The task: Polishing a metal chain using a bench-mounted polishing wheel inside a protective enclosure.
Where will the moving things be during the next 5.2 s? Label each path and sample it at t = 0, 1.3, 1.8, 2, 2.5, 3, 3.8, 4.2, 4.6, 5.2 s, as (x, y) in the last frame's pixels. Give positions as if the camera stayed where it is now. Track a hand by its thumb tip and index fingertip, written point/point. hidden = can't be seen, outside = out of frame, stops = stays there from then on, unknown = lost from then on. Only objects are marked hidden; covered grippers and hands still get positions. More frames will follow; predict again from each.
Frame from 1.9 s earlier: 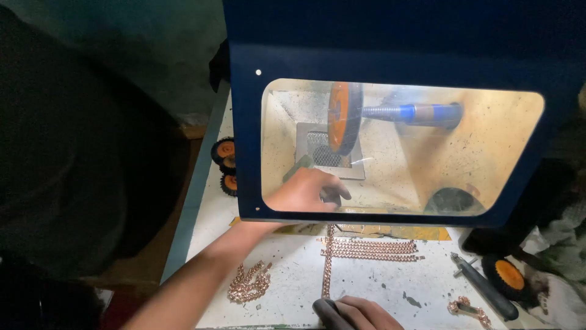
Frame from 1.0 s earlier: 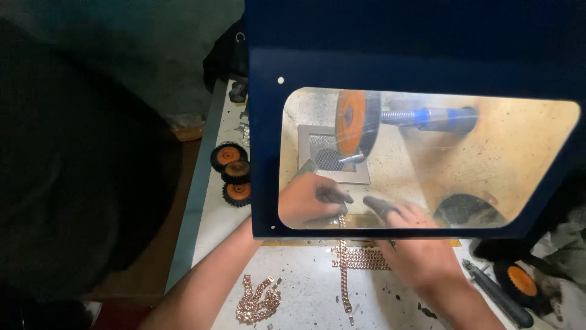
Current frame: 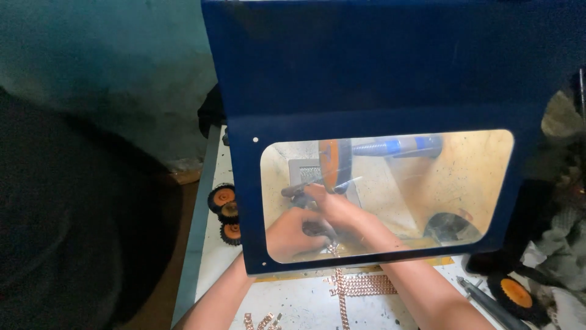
rose-gold metal chain: (340, 282) (343, 280) (343, 280) (344, 280) (343, 277) (339, 239) (341, 220) (337, 209) stops
green polishing compound bar: (300, 199) (332, 204) (336, 207) (340, 208) (344, 213) hidden hidden hidden hidden hidden
left hand: (334, 241)/(338, 226) (334, 238)/(340, 238) (340, 240)/(342, 238) (337, 239)/(341, 235) (333, 229)/(336, 225) (327, 209)/(331, 201) (332, 199)/(334, 189) (328, 195)/(329, 189) (333, 203)/(330, 194) (331, 201)/(329, 200)
right hand: (304, 218)/(304, 189) (328, 211)/(343, 181) (335, 209)/(352, 185) (340, 207)/(358, 182) (361, 223)/(356, 221) (328, 207)/(318, 203) (334, 195)/(324, 203) (332, 195)/(325, 204) (337, 199)/(337, 205) (334, 194)/(329, 203)

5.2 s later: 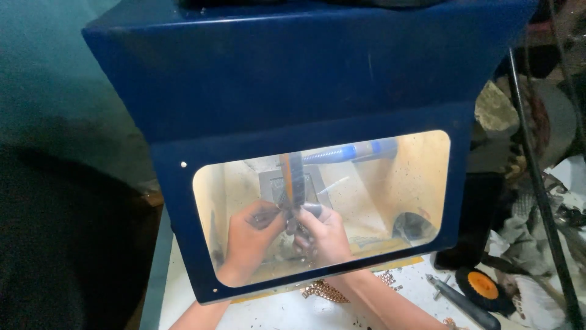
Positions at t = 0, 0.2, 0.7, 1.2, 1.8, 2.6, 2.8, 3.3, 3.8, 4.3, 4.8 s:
left hand: (290, 214)/(289, 213) (293, 215)/(290, 215) (293, 215)/(289, 218) (293, 217)/(290, 219) (293, 218)/(292, 218) (289, 228)/(292, 225) (294, 214)/(290, 217) (287, 223)/(284, 216) (294, 228)/(287, 221) (284, 218)/(284, 209) (288, 213)/(282, 200)
right hand: (291, 206)/(288, 216) (297, 210)/(295, 217) (295, 210)/(290, 218) (295, 211)/(289, 220) (296, 212)/(291, 218) (299, 225)/(288, 221) (295, 211)/(298, 228) (294, 218)/(285, 225) (293, 233)/(293, 215) (289, 228)/(309, 244) (291, 217)/(286, 215)

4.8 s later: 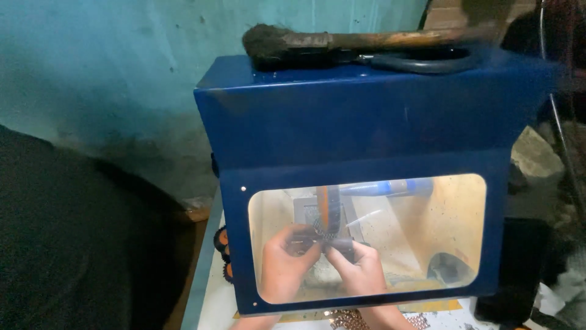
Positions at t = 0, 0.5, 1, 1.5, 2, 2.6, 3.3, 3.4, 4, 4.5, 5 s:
left hand: (323, 241)/(317, 229) (325, 234)/(320, 226) (326, 235)/(332, 235) (327, 235)/(335, 235) (334, 235)/(343, 235) (330, 237)/(337, 238) (333, 250)/(334, 248) (335, 249)/(335, 244) (325, 239)/(325, 231) (329, 247)/(331, 240) (329, 248)/(331, 241)
right hand: (325, 246)/(320, 244) (329, 235)/(326, 238) (331, 237)/(325, 238) (332, 237)/(325, 239) (339, 238)/(333, 238) (330, 239)/(326, 238) (338, 253)/(330, 248) (338, 250)/(331, 249) (335, 247)/(333, 242) (333, 253)/(342, 259) (332, 254)/(345, 261)

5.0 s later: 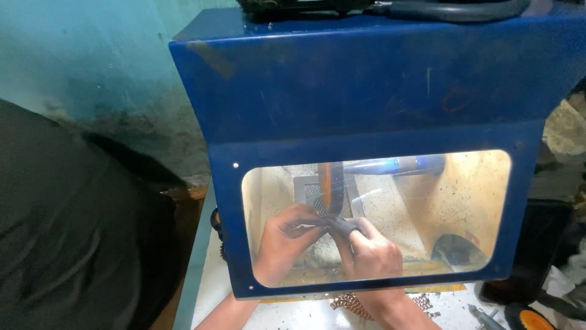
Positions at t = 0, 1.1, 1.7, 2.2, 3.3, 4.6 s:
rose-gold metal chain: (330, 225) (349, 236) (349, 235) (350, 235) (341, 236) (330, 217)
left hand: (327, 229)/(329, 221) (335, 219)/(321, 213) (334, 214)/(318, 215) (333, 215)/(319, 215) (325, 224)/(319, 213) (326, 212)/(339, 210)
right hand: (329, 235)/(342, 242) (337, 222)/(366, 191) (333, 220)/(362, 191) (336, 219)/(366, 191) (332, 233)/(358, 199) (328, 212)/(360, 187)

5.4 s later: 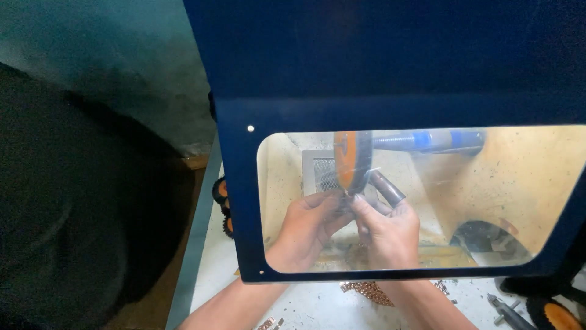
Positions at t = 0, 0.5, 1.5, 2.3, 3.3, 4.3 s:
left hand: (339, 193)/(353, 191) (340, 193)/(352, 192) (349, 207)/(345, 194) (347, 213)/(347, 200) (347, 192)/(336, 178) (334, 207)/(342, 194)
right hand: (351, 195)/(372, 174) (350, 195)/(372, 172) (355, 209)/(382, 173) stops

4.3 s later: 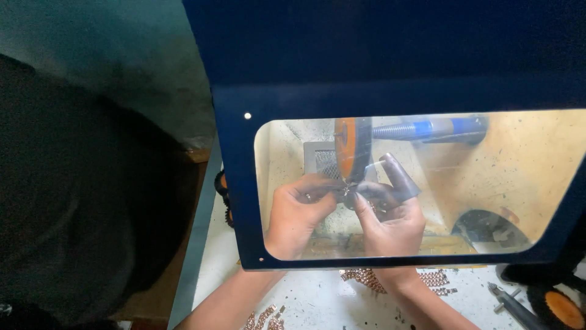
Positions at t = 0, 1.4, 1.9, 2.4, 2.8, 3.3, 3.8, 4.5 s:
rose-gold metal chain: (351, 194) (348, 195) (350, 195) (363, 205) (366, 205) (351, 196) (350, 195) (359, 201)
left hand: (336, 196)/(344, 183) (344, 197)/(341, 180) (347, 199)/(346, 188) (351, 189)/(320, 172) (349, 189)/(322, 176) (348, 197)/(333, 182) (349, 199)/(340, 183) (345, 191)/(352, 194)

